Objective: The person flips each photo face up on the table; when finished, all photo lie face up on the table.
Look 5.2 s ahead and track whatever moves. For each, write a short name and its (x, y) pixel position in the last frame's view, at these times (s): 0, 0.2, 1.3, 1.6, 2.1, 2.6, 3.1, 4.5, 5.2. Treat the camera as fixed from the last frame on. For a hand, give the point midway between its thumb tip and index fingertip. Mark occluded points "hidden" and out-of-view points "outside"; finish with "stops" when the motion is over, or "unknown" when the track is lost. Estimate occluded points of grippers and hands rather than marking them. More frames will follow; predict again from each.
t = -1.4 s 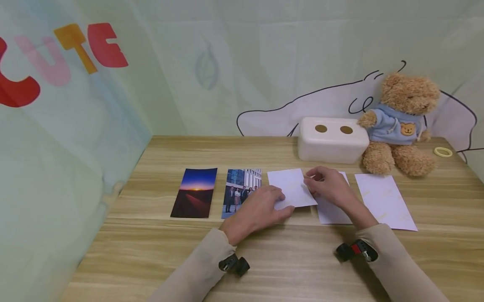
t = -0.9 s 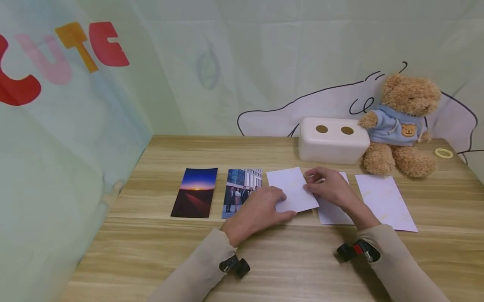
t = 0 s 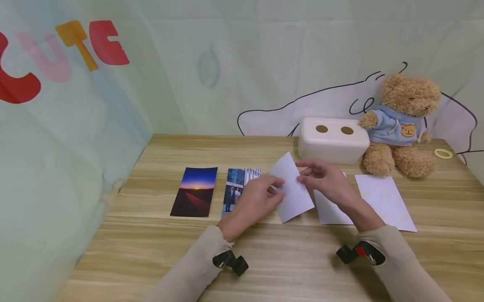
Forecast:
red autumn forest photo: (290, 187) (290, 190) (293, 190) (294, 185) (291, 175) (286, 166) (286, 165) (286, 179) (286, 182)
left hand: (275, 188) (276, 185) (278, 181) (276, 182) (266, 176) (257, 167) (256, 165) (260, 178) (261, 182)
right hand: (288, 172) (284, 173) (279, 177) (279, 177) (284, 171) (297, 160) (297, 159) (293, 173) (292, 176)

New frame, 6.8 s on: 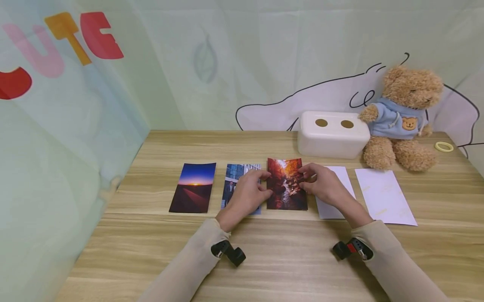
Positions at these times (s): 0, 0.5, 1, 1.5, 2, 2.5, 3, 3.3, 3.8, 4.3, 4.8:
left hand: (262, 183) (263, 184) (263, 185) (263, 186) (263, 186) (272, 185) (300, 192) (311, 196) (318, 204) stops

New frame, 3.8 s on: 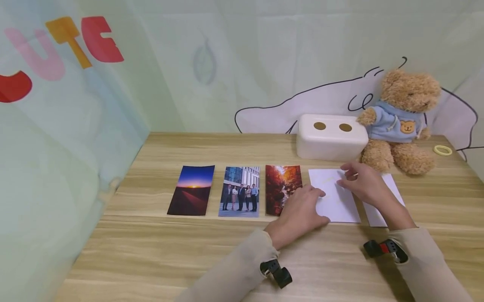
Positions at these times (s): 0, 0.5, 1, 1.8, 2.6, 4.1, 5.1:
pink sky silhouettes photo: (334, 195) (334, 195) (334, 195) (335, 192) (333, 186) (334, 184) (328, 187)
left hand: (316, 206) (315, 209) (316, 209) (316, 209) (316, 204) (317, 190) (319, 186)
right hand: (329, 175) (329, 176) (329, 176) (330, 174) (334, 176) (333, 167) (320, 165)

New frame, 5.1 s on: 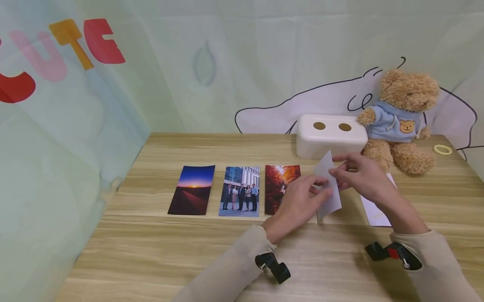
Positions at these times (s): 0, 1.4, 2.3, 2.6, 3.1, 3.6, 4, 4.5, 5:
pink sky silhouettes photo: (327, 186) (326, 187) (326, 177) (324, 174) (325, 175) (325, 180) (326, 185) (327, 188) (327, 189)
left hand: (318, 185) (314, 179) (301, 176) (298, 173) (295, 173) (296, 175) (298, 183) (300, 186) (301, 188)
right hand: (320, 165) (313, 173) (319, 168) (324, 166) (327, 168) (328, 171) (328, 175) (329, 179) (329, 181)

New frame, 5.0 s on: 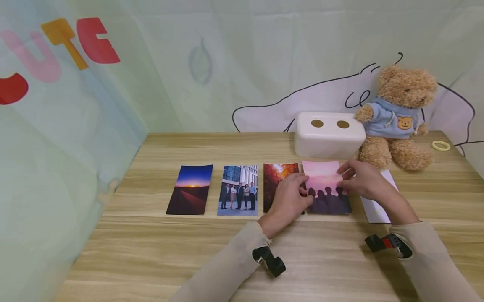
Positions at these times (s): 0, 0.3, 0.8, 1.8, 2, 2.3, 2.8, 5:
left hand: (300, 187) (300, 188) (301, 189) (304, 187) (308, 189) (321, 191) (345, 197) (367, 214)
right hand: (327, 178) (328, 179) (327, 180) (330, 176) (334, 175) (342, 176) (365, 179) unknown

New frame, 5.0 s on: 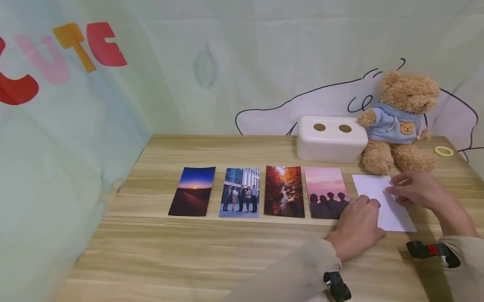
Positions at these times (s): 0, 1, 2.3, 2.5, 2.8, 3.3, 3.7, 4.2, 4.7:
photo with white back: (383, 202) (382, 203) (383, 201) (384, 198) (384, 201) (385, 197) (381, 192) (378, 189) (376, 185)
left hand: (369, 218) (370, 219) (371, 219) (370, 216) (369, 217) (373, 207) (372, 194) (366, 185) (364, 177)

